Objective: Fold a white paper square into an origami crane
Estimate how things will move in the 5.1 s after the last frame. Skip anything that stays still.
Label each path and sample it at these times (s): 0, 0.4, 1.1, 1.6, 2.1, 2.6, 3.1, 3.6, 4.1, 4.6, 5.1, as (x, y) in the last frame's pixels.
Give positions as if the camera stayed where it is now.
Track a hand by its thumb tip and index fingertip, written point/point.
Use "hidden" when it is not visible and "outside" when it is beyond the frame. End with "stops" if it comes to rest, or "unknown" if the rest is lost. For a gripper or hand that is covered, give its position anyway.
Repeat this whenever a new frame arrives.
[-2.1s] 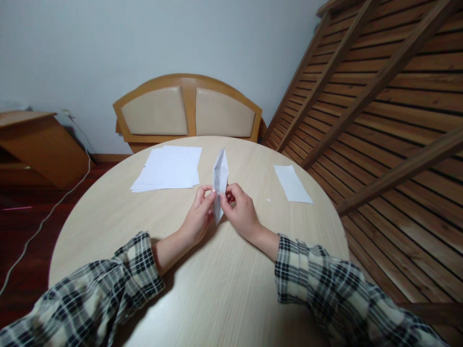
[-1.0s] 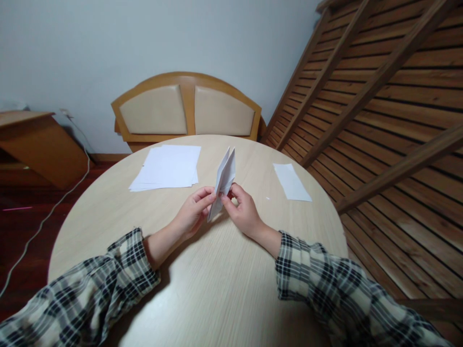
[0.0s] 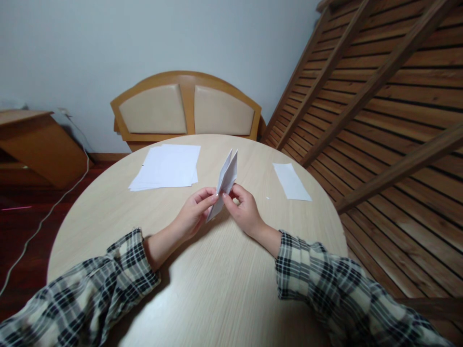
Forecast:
folded white origami paper: (224, 185) (224, 186) (219, 187) (215, 188) (219, 190) (220, 190) (221, 190) (218, 191) (219, 193) (216, 200) (217, 206)
left hand: (219, 196)/(220, 196) (217, 195)/(221, 196) (217, 195)/(215, 195) (217, 195)/(212, 194) (218, 196)/(215, 196) (217, 195)/(214, 196) (217, 196)/(211, 190) (214, 193)/(216, 193) (215, 193)/(213, 187) (218, 196)/(213, 203) (219, 199)/(220, 205)
right hand: (222, 194)/(224, 200) (222, 194)/(223, 199) (220, 194)/(222, 198) (220, 193)/(220, 192) (220, 191)/(223, 199) (221, 190)/(224, 198) (221, 190)/(224, 197) (220, 191)/(222, 198) (220, 191)/(221, 194) (216, 195)/(220, 199) (217, 193)/(224, 206)

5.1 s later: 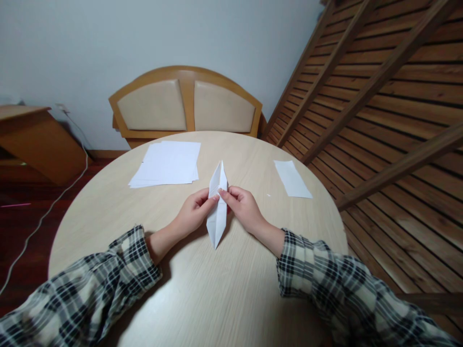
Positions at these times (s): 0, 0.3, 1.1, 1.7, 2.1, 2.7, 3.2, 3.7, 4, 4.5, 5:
folded white origami paper: (218, 203) (219, 204) (219, 208) (220, 213) (220, 220) (219, 224) stops
left hand: (220, 197)/(221, 202) (222, 197)/(223, 203) (223, 204)/(215, 216) (228, 208)/(220, 219) (229, 213)/(220, 220) (231, 219)/(217, 226) (231, 222)/(222, 229) (229, 215)/(218, 226) (230, 216)/(218, 225) (231, 219)/(219, 229) (231, 220)/(219, 229)
right hand: (218, 190)/(225, 203) (220, 188)/(226, 203) (220, 191)/(227, 204) (225, 186)/(228, 201) (224, 186)/(233, 199) (231, 180)/(235, 197) (235, 177)/(237, 194) (216, 199)/(210, 204) (215, 198)/(213, 206) (221, 190)/(214, 203) (226, 185)/(215, 202)

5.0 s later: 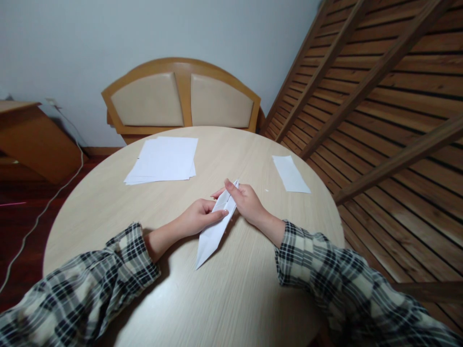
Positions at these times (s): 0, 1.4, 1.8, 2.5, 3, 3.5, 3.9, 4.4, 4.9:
folded white origami paper: (218, 221) (218, 223) (205, 192) (212, 190) (210, 184) (209, 180) (205, 181) (211, 197) (218, 204)
left hand: (230, 215)/(218, 224) (231, 220)/(220, 227) (209, 184)/(207, 192) (215, 187)/(208, 206) (215, 187)/(210, 206) (218, 189)/(213, 206) (213, 187)/(210, 201) (222, 196)/(222, 213) (226, 204)/(227, 216)
right hand: (224, 180)/(214, 198) (239, 169)/(222, 192) (213, 189)/(216, 202) (209, 193)/(216, 205) (210, 194)/(214, 203) (208, 199)/(215, 203) (206, 208)/(212, 208) (218, 189)/(222, 205) (220, 189)/(224, 204)

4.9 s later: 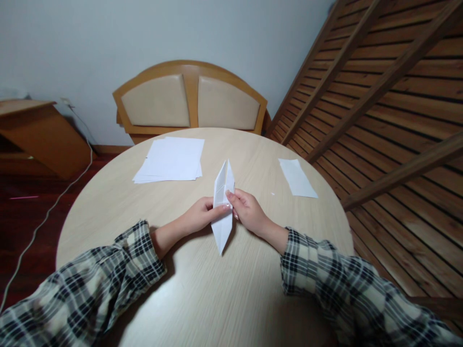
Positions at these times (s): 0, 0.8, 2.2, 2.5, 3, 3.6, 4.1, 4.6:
left hand: (232, 207)/(232, 219) (227, 198)/(224, 213) (221, 195)/(221, 199) (223, 200)/(223, 201) (224, 198)/(224, 205) (228, 202)/(226, 212) (226, 202)/(224, 211) (230, 203)/(224, 212)
right hand: (226, 192)/(229, 206) (226, 190)/(229, 204) (227, 207)/(222, 207) (228, 199)/(224, 203) (228, 194)/(229, 198) (232, 189)/(234, 195) stops

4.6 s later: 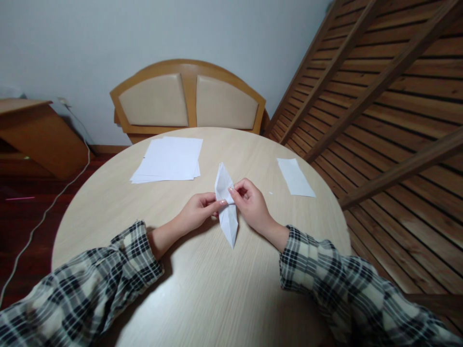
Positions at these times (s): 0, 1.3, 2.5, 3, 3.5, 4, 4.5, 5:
folded white origami paper: (226, 204) (222, 204) (224, 203) (224, 204) (221, 211) (221, 209) (221, 219) (221, 221)
left hand: (229, 203)/(222, 212) (225, 198)/(217, 208) (224, 201)/(219, 210) (220, 196)/(218, 208) (216, 192)/(211, 207) (216, 191)/(209, 207) (222, 198)/(212, 215) (223, 201)/(214, 212)
right hand: (229, 189)/(234, 194) (222, 195)/(221, 205) (221, 197)/(221, 203) (221, 199)/(221, 206) (217, 206)/(216, 213) (217, 203)/(215, 211) (214, 216)/(215, 222) (214, 218)/(222, 225)

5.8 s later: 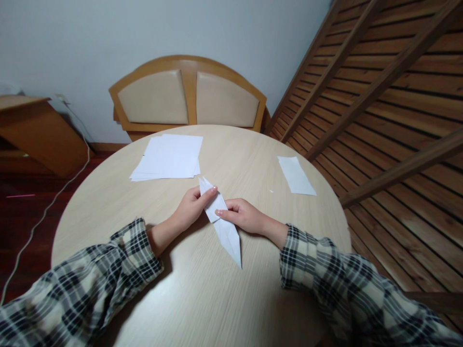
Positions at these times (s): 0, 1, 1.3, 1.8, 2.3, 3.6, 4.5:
folded white origami paper: (221, 219) (222, 205) (225, 203) (229, 199) (218, 197) (216, 203) (219, 194)
left hand: (216, 188)/(211, 201) (225, 195)/(213, 214) (213, 183)/(214, 204) (222, 192)/(223, 199) (212, 184)/(210, 195) (214, 187)/(212, 196) (219, 190)/(218, 192)
right hand: (214, 214)/(223, 222) (223, 193)/(221, 206) (225, 190)/(227, 207) (224, 194)/(231, 201) (228, 194)/(216, 191) (224, 203)/(216, 201) (229, 196)/(219, 199)

